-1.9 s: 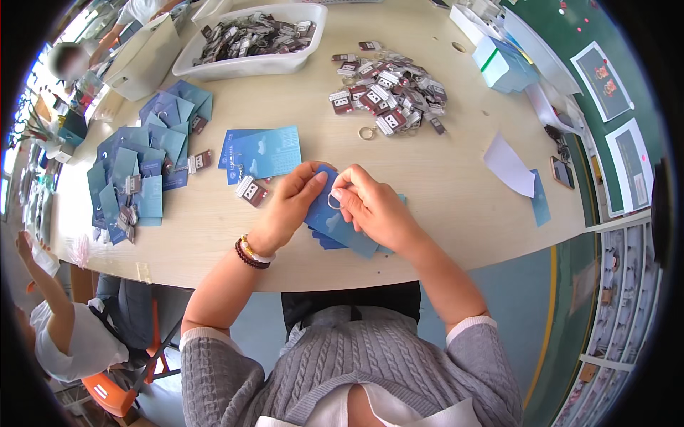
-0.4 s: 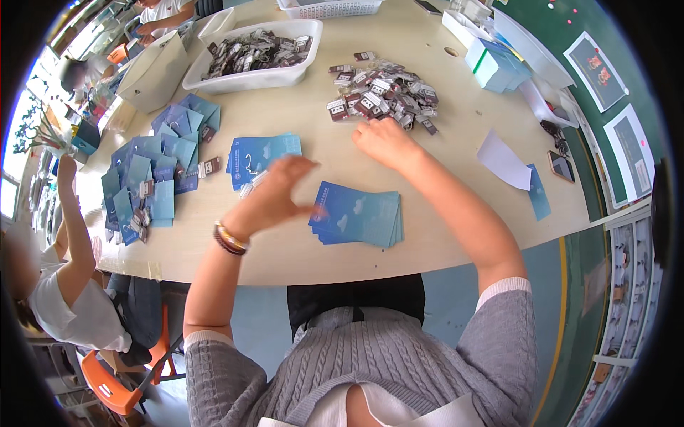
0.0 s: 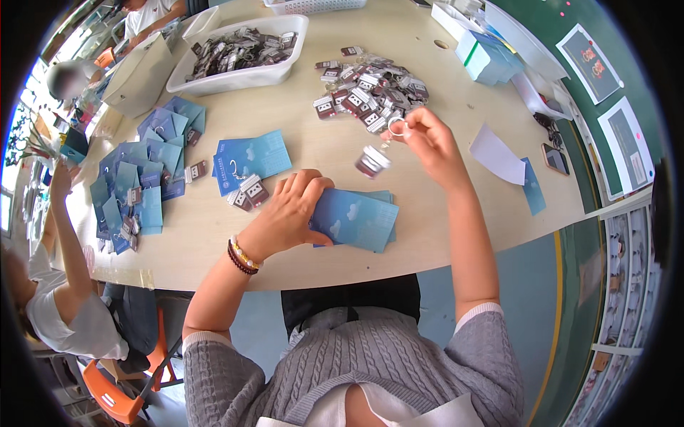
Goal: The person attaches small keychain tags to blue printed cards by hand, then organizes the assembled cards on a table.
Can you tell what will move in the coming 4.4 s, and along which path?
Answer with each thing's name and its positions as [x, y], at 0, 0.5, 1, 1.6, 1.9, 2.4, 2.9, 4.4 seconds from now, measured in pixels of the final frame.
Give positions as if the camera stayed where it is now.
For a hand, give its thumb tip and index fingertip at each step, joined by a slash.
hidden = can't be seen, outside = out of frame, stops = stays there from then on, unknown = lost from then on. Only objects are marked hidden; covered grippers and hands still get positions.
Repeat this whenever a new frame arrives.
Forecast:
blue printed card: [353, 219] [343, 203] [338, 206] [258, 160] [261, 166] stops
maroon and white keychain: [373, 161] [362, 235] [314, 208] [267, 181] [280, 192] stops
blue printed card: hidden hidden hidden [347, 211] [347, 211] [347, 209] [351, 212] [336, 237]
maroon and white keychain: hidden hidden hidden [413, 117] [413, 134] [415, 142] [414, 154] [350, 214]
maroon and white keychain: hidden hidden hidden hidden [411, 120] [415, 135] stops
left hand: [327, 238]/[329, 187] [318, 198]/[319, 191] [320, 194]/[330, 189] [227, 142]/[234, 132] [279, 175]/[274, 148] [320, 224]/[313, 191] [325, 198]/[321, 195] [318, 237]/[315, 214]
right hand: [406, 129]/[406, 133] [340, 202]/[344, 203] [336, 207]/[335, 203] [407, 122]/[412, 110] [421, 148]/[415, 136] [407, 158]/[412, 153] [433, 147]/[431, 150] [354, 209]/[358, 207]

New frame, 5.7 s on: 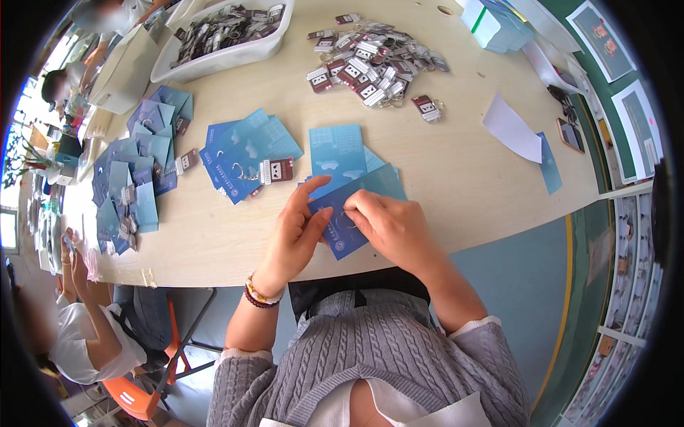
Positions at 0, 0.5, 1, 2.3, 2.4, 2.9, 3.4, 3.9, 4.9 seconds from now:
blue printed card: [351, 213] [226, 133] [226, 133] [226, 133] [226, 133] [226, 133] [226, 133] [226, 133] hidden
maroon and white keychain: [348, 220] [245, 155] stops
blue printed card: hidden [339, 210] [341, 207] [343, 199] [337, 203] [341, 207] [341, 205] [331, 205] [219, 125]
maroon and white keychain: [426, 108] [426, 108] [425, 107] [372, 214] [363, 229] [333, 212] [332, 214] [336, 208] [238, 139]
left hand: [328, 211]/[323, 178] [192, 144]/[186, 129] [321, 222]/[293, 180] [316, 204]/[306, 173] [317, 204]/[309, 171] [322, 211]/[314, 177] [317, 213]/[306, 180] [304, 202]/[298, 175] [362, 227]/[358, 171]
right hand: [353, 212]/[360, 207] [438, 98]/[452, 106] [432, 100]/[439, 102] [341, 212]/[339, 202] [335, 208]/[329, 194] [345, 205]/[348, 198] [341, 204]/[341, 200] [346, 206]/[347, 199] [395, 78]/[400, 63]

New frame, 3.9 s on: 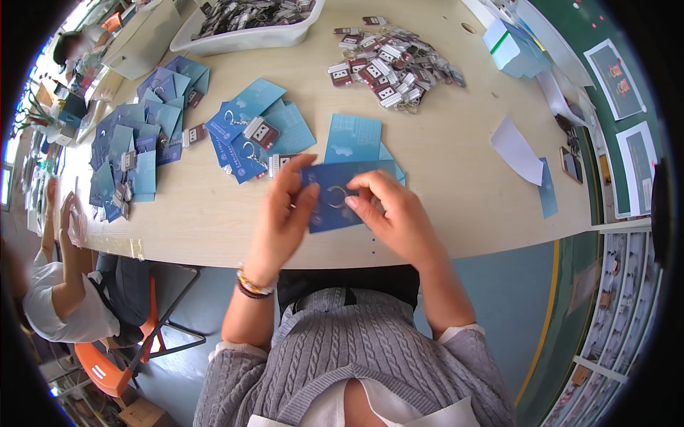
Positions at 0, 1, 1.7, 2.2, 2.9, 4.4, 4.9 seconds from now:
blue printed card: [342, 195] [244, 94] stops
maroon and white keychain: [347, 199] [256, 117] [256, 117] [256, 117] [256, 117] [256, 117] hidden
blue printed card: hidden [382, 195] [373, 194] [364, 178] [368, 180] [341, 148] [252, 129]
maroon and white keychain: hidden hidden [450, 152] [457, 150] [400, 213] [338, 185] [295, 171]
left hand: [314, 189]/[312, 162] [365, 224]/[370, 168] [342, 202]/[358, 158] [334, 155]/[340, 148] [355, 182]/[364, 181] [285, 127]/[292, 130] [299, 164]/[289, 123]
right hand: [356, 199]/[358, 192] [416, 85]/[423, 71] [445, 120]/[454, 115] [466, 129]/[472, 130] [374, 171]/[382, 176] [395, 164]/[400, 163] [422, 98]/[435, 102]

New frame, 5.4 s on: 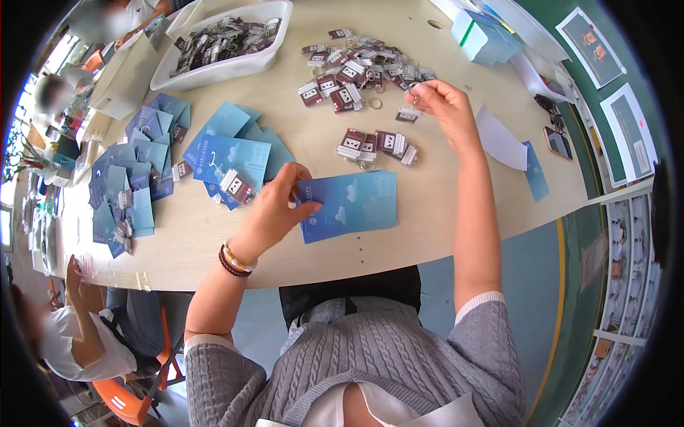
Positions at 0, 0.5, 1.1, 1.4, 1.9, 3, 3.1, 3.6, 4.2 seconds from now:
blue printed card: [347, 203] [333, 193] [332, 197] [338, 189] [338, 191] [244, 158] stops
maroon and white keychain: [407, 114] [328, 206] [334, 205] [337, 204] [338, 203] [237, 204] stops
blue printed card: hidden hidden hidden [316, 233] [316, 233] [353, 203] [350, 204] [350, 207] [347, 199]
maroon and white keychain: [395, 145] [395, 145] [395, 145] [395, 145] [395, 145] [387, 150] [389, 150] [395, 212] [382, 236]
left hand: [318, 209]/[306, 182] [313, 187]/[315, 184] [316, 191]/[324, 188] [316, 188]/[331, 181] [316, 196]/[331, 188] [319, 235]/[315, 183] [320, 229]/[313, 176] [320, 218]/[313, 183] [318, 182]/[312, 175]
right hand: [419, 84]/[412, 90] [325, 198]/[335, 192] [327, 201]/[342, 200] [339, 196]/[346, 194] [349, 200]/[343, 194] [409, 158]/[417, 156] [418, 153]/[425, 152] [416, 162]/[417, 160] [353, 203]/[361, 204]

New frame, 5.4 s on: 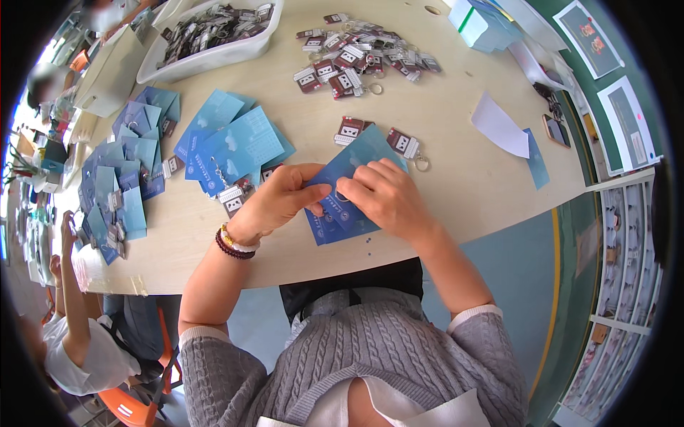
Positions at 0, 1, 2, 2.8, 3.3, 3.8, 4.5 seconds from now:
blue printed card: [353, 176] [349, 176] [280, 119] stops
maroon and white keychain: [344, 194] [343, 190] [275, 148] stops
blue printed card: [340, 224] [340, 224] [360, 194] [348, 177] [341, 188] [350, 189] [353, 189]
maroon and white keychain: [402, 143] [402, 143] [428, 154] [414, 212] [359, 217] [333, 193] hidden
left hand: [331, 189]/[339, 191] [325, 187]/[336, 168] [325, 215]/[312, 168] [313, 169]/[311, 174] [319, 172]/[334, 171] [319, 176]/[334, 173] [319, 172]/[327, 170]
right hand: [354, 190]/[352, 186] [347, 182]/[349, 176] [453, 162]/[457, 158] [403, 166]/[396, 165] [343, 183]/[341, 182] [337, 186]/[351, 191] [338, 201]/[348, 189]

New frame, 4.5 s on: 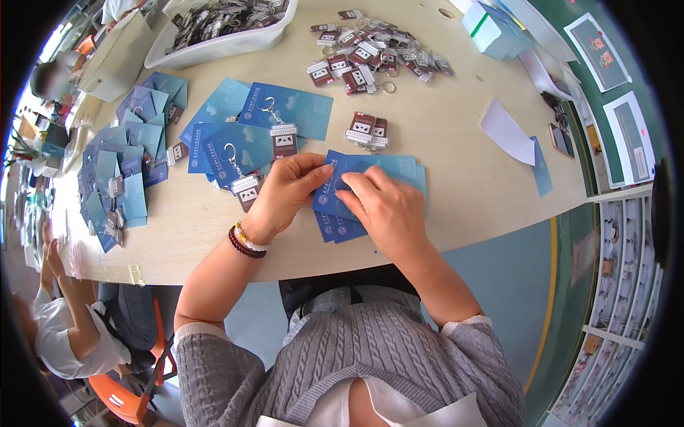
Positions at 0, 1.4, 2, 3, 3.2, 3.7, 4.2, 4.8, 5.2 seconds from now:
blue printed card: [363, 186] [233, 111] [233, 111] [233, 111] [233, 111] hidden hidden hidden hidden
blue printed card: [346, 228] [375, 191] [354, 178] [368, 179] [369, 179] [258, 122] [256, 107] stops
maroon and white keychain: [379, 132] [386, 123] [396, 203] [351, 182] [350, 181] [291, 145] [265, 117] stops
blue printed card: hidden [359, 227] [359, 227] [359, 227] [359, 227] [359, 227] [379, 190] [375, 193] [361, 184]
maroon and white keychain: [361, 128] [361, 128] [361, 128] [361, 128] [361, 128] [361, 128] [363, 120] [445, 167] [402, 208]
left hand: [328, 167]/[336, 166] [339, 209]/[330, 163] [327, 162]/[326, 142] [337, 168]/[348, 166] [334, 164]/[343, 157] [223, 92]/[226, 74] [348, 216]/[339, 161] [342, 181]/[335, 170] [335, 162]/[325, 164]
right hand: [346, 197]/[357, 185] [413, 123]/[416, 120] [373, 168]/[371, 170] [353, 174]/[364, 174] [357, 176]/[368, 175] [383, 139]/[382, 130] [392, 141]/[389, 128] [450, 140]/[446, 141] [384, 178]/[378, 175]

